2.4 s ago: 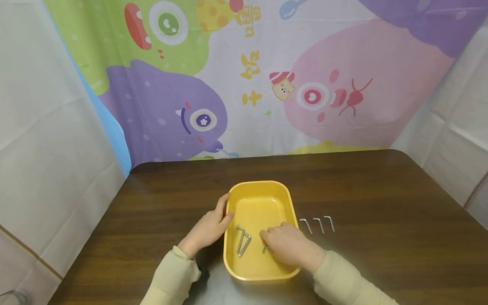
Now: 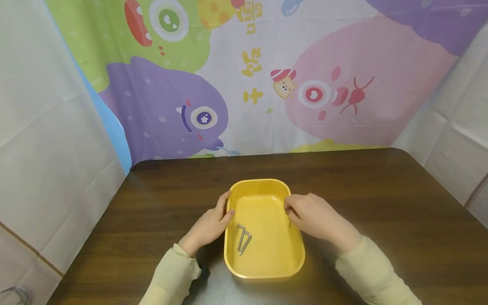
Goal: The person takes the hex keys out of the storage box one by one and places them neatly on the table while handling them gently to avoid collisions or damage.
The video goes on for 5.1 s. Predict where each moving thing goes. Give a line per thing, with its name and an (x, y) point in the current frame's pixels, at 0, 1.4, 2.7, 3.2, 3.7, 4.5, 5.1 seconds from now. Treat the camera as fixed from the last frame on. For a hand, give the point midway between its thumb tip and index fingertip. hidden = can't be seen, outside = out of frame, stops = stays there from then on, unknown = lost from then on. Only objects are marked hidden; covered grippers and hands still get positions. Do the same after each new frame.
silver hex key: hidden (305, 204) hidden (340, 220) (340, 221) (340, 223) (338, 218)
right hand: (286, 208) (297, 195) unknown

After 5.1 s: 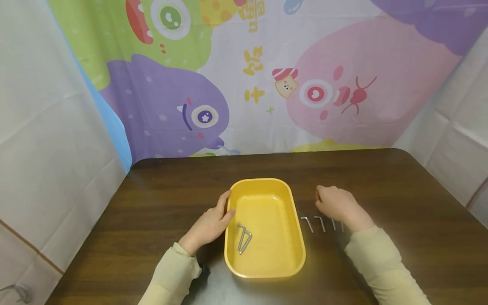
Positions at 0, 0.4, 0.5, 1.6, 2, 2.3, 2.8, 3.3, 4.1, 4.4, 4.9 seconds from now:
silver hex key: (247, 243) (247, 243) (247, 243) (247, 243) (244, 247) (245, 247) (257, 254) (260, 256) (261, 226) (274, 218) (294, 198)
right hand: (314, 199) (300, 200) (293, 202) (246, 228) (246, 236) (249, 236) (254, 234) (255, 235) (263, 214) (270, 206) (287, 191)

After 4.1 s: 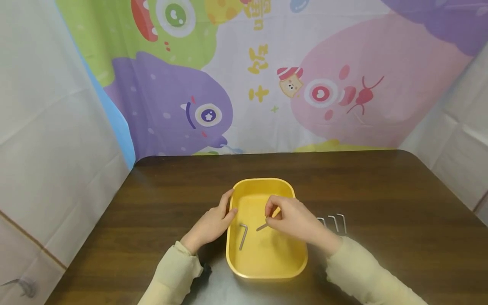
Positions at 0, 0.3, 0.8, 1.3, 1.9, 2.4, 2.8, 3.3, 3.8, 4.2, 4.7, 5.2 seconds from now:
silver hex key: (263, 226) (277, 218) (298, 199) (322, 192) (345, 192) (352, 207) (356, 219) stops
right hand: (266, 215) (273, 206) (291, 192) (312, 179) (331, 183) (339, 198) (344, 208) (344, 212) (344, 213) (344, 208) (333, 183) (310, 185)

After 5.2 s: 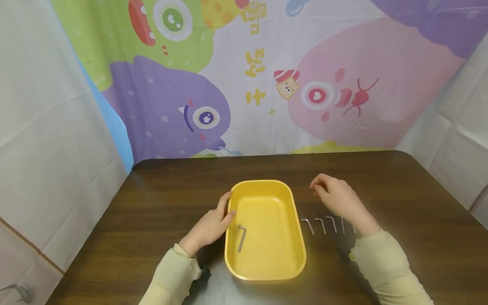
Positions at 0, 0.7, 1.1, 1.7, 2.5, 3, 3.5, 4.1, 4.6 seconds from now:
silver hex key: (242, 237) (242, 237) (242, 237) (242, 237) (242, 241) (257, 241) (248, 236) (258, 239) (254, 233)
right hand: (308, 186) (269, 195) (255, 192) (246, 212) (241, 225) (241, 225) (245, 227) (247, 225) (249, 223)

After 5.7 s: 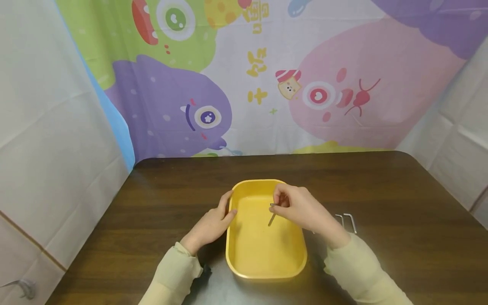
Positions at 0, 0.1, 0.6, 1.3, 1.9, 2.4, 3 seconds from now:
silver hex key: (273, 216) (275, 217) (292, 205) (334, 201) (357, 214) (359, 219) (361, 221)
right hand: (270, 205) (271, 203) (289, 193) (323, 189) (344, 204) (348, 208) (347, 210)

